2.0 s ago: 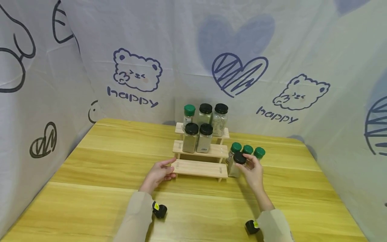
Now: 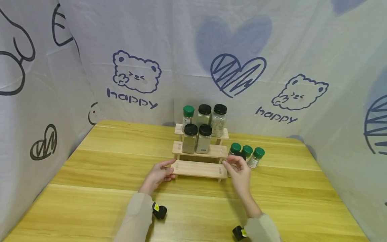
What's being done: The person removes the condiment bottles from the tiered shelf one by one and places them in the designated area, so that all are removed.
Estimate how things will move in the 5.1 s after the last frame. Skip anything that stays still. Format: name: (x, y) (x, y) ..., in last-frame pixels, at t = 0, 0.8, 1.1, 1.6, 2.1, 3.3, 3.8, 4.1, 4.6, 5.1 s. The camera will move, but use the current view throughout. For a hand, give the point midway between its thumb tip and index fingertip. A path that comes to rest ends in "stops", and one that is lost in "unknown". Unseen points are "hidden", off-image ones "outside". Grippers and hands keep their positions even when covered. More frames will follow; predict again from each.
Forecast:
black-capped jar of pale gray spice: (204, 139) (204, 139) (204, 139) (204, 139) (204, 139) (208, 141) (211, 143) (214, 147) (217, 156) (222, 164)
right hand: (223, 157) (212, 144) (208, 137) (204, 132) (202, 133) (208, 137) (213, 139) (215, 142) (219, 150) (224, 158)

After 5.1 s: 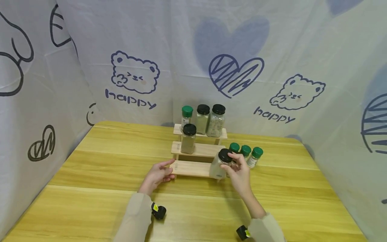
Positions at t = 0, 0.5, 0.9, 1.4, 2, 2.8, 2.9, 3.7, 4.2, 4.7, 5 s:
black-capped jar of pale gray spice: (221, 164) (227, 170) (234, 176) (244, 176) (251, 173) (248, 168) stops
right hand: (222, 158) (228, 165) (235, 169) (245, 170) (250, 166) (247, 163) (247, 162) (246, 162) (247, 162) (253, 162) (253, 164)

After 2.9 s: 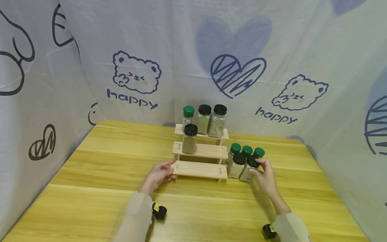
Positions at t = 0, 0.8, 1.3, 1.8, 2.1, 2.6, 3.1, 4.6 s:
right hand: (249, 163) (248, 163) (249, 163) (254, 163) (255, 165) (246, 169) (233, 165) (205, 141)

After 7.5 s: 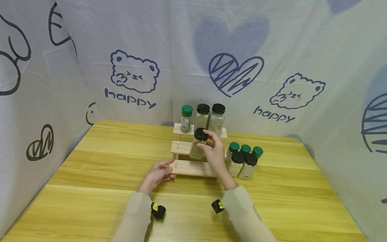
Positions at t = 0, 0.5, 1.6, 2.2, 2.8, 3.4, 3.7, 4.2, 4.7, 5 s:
black-capped jar of brown spice: (198, 144) (205, 150) (221, 163) (232, 170) (250, 177) (263, 175) (265, 171) (262, 168) stops
right hand: (199, 136) (205, 142) (220, 156) (232, 165) (250, 170) (264, 168) (265, 164) (262, 161) (259, 160) (259, 161)

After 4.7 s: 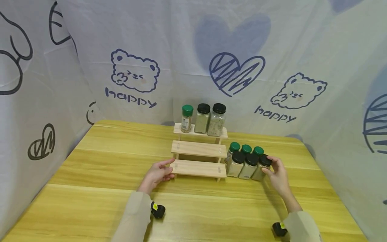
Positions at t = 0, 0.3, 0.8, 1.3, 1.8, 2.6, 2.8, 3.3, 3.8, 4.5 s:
right hand: (260, 161) (259, 161) (262, 160) (266, 161) (260, 164) (241, 164) (235, 161) (226, 151) (223, 140) (220, 118)

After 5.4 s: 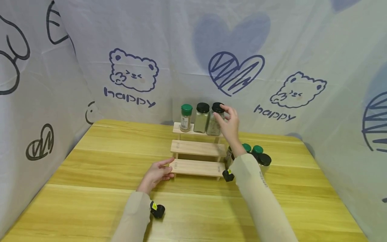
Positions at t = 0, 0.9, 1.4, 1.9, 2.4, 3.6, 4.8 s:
large black-capped glass spice jar: (215, 119) (216, 120) (217, 123) (222, 130) (226, 137) (240, 161) (238, 175)
right hand: (214, 110) (215, 114) (217, 116) (224, 119) (228, 127) (244, 155) (238, 168)

